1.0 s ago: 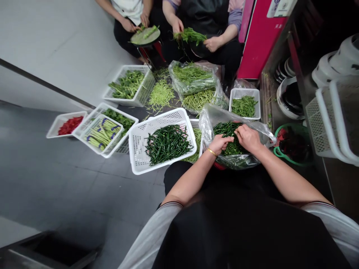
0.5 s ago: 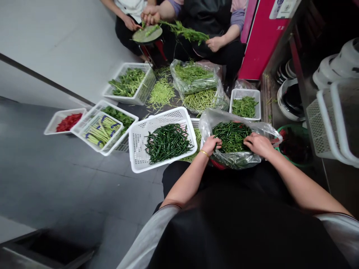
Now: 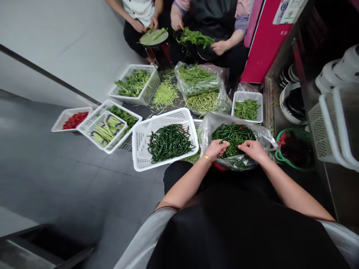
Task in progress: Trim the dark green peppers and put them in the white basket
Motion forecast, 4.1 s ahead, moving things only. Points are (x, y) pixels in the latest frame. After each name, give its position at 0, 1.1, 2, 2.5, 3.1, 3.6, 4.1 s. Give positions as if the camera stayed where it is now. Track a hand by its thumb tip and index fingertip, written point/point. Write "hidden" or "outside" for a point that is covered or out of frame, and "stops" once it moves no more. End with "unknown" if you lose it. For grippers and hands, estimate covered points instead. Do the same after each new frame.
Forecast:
bunch of dark green peppers: (221, 146) (213, 150) (213, 142) (222, 145) (217, 137) (222, 149) (212, 136)
left hand: (230, 144)/(226, 145) (218, 147)/(218, 152) (219, 133)/(216, 137) (234, 145)/(228, 147) (229, 140)/(226, 140) (232, 149)/(229, 152) (220, 134)/(220, 135)
right hand: (237, 147)/(242, 151) (235, 145)/(239, 144) (230, 138)/(234, 135) (233, 139)/(234, 142) (233, 131)/(238, 133) (231, 142)/(234, 146) (231, 130)/(232, 131)

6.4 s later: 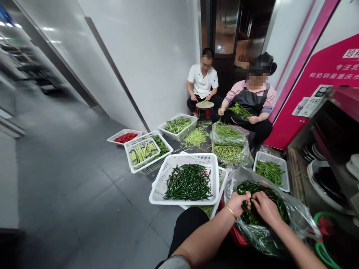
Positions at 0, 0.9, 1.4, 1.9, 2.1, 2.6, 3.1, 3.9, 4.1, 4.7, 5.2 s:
bunch of dark green peppers: (244, 203) (244, 203) (244, 202) (248, 211) (246, 199) (236, 196) (245, 208) (243, 204) (242, 202) (250, 204) (235, 206)
left hand: (252, 193)/(249, 194) (252, 197)/(249, 196) (252, 193)/(249, 195) (257, 204)/(255, 201) (256, 200)/(251, 194) (246, 193)/(242, 192) (252, 199)/(250, 199) (250, 196)/(247, 192) (250, 195)/(246, 193) (259, 210)/(254, 203) (240, 203)/(239, 199)
right hand: (255, 198)/(254, 200) (252, 201)/(253, 199) (261, 191)/(259, 193) (259, 216)/(257, 216) (255, 209)/(255, 216) (251, 201)/(250, 197) (258, 204)/(256, 207) (256, 217)/(255, 214) (263, 193)/(263, 192) (256, 217)/(262, 225) (264, 188)/(264, 190)

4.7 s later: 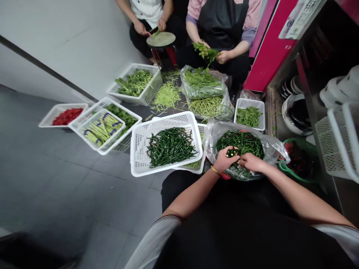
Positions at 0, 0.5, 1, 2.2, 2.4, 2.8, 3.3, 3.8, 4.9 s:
bunch of dark green peppers: (231, 153) (217, 159) (224, 161) (216, 152) (225, 156) (223, 162) (220, 160) (224, 166) (163, 144)
left hand: (239, 157)/(235, 152) (221, 155)/(221, 152) (231, 155)/(227, 152) (228, 156)/(224, 151) (236, 161)/(231, 155) (230, 155)/(228, 152) (228, 155)/(227, 150) (231, 160)/(230, 154) (175, 138)/(169, 134)
right hand: (237, 161)/(242, 165) (244, 135)/(244, 137) (234, 152)/(238, 155) (230, 148)/(232, 148) (233, 157)/(236, 156) (233, 145)/(235, 147) (232, 135)/(231, 135) (248, 154)/(245, 153) (245, 146)/(245, 141)

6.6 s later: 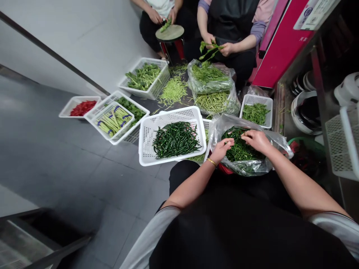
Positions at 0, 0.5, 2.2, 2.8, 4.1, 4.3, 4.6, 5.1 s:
bunch of dark green peppers: (228, 146) (225, 154) (213, 141) (215, 143) (219, 145) (220, 145) (224, 142) (222, 143)
left hand: (233, 142)/(233, 142) (231, 147)/(229, 148) (222, 137)/(217, 139) (225, 136)/(223, 139) (224, 134)/(223, 139) (224, 132)/(223, 140) (234, 140)/(230, 140) (232, 140)/(228, 140)
right hand: (240, 137)/(241, 140) (235, 140)/(236, 138) (227, 136)/(229, 137) (232, 137)/(235, 139) (226, 138)/(229, 140) (232, 138)/(234, 138) (236, 144)/(237, 142) (231, 148)/(235, 154)

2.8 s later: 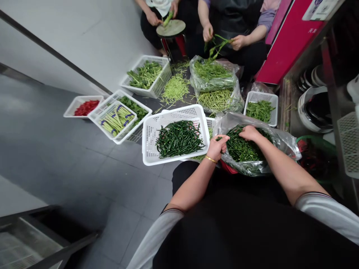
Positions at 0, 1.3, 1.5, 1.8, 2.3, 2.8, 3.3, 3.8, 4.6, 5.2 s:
bunch of dark green peppers: (220, 142) (223, 145) (224, 145) (229, 141) (227, 142) (231, 146) (219, 154) (236, 155) (225, 145) (220, 147)
left hand: (231, 136)/(228, 139) (229, 133)/(228, 138) (229, 131)/(228, 139) (240, 139)/(235, 139) (238, 139)/(233, 140) (241, 142)/(234, 142) (230, 147)/(226, 146) (249, 159)/(242, 157) (236, 142)/(234, 142) (226, 136)/(225, 141)
right hand: (236, 136)/(239, 137) (230, 137)/(233, 138) (236, 136)/(239, 137) (241, 143)/(242, 141) (236, 147)/(240, 154) (245, 160)/(248, 162) (241, 145)/(242, 145) (242, 152)/(244, 157) (246, 139)/(248, 140) (237, 145)/(239, 144)

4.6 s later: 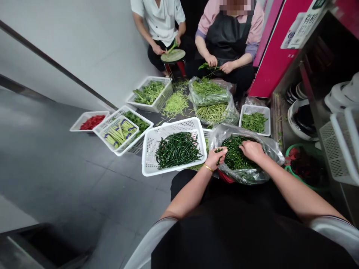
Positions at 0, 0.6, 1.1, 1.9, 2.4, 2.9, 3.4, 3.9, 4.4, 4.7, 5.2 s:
left hand: (229, 150)/(228, 151) (219, 145)/(219, 150) (232, 151)/(229, 151) (229, 149)/(227, 149) (228, 153)/(228, 153) (221, 146)/(220, 150) (230, 149)/(228, 148) (225, 149)/(223, 149) (228, 151)/(224, 151) (235, 153)/(231, 152) (234, 153)/(231, 150)
right hand: (239, 148)/(242, 149) (233, 154)/(234, 153) (238, 154)/(238, 159) (235, 151)/(236, 151) (231, 167)/(233, 173) (229, 151)/(230, 150) (231, 159)/(237, 163) (231, 154)/(231, 153) (231, 156)/(231, 155) (231, 146)/(230, 148) (235, 165)/(239, 166)

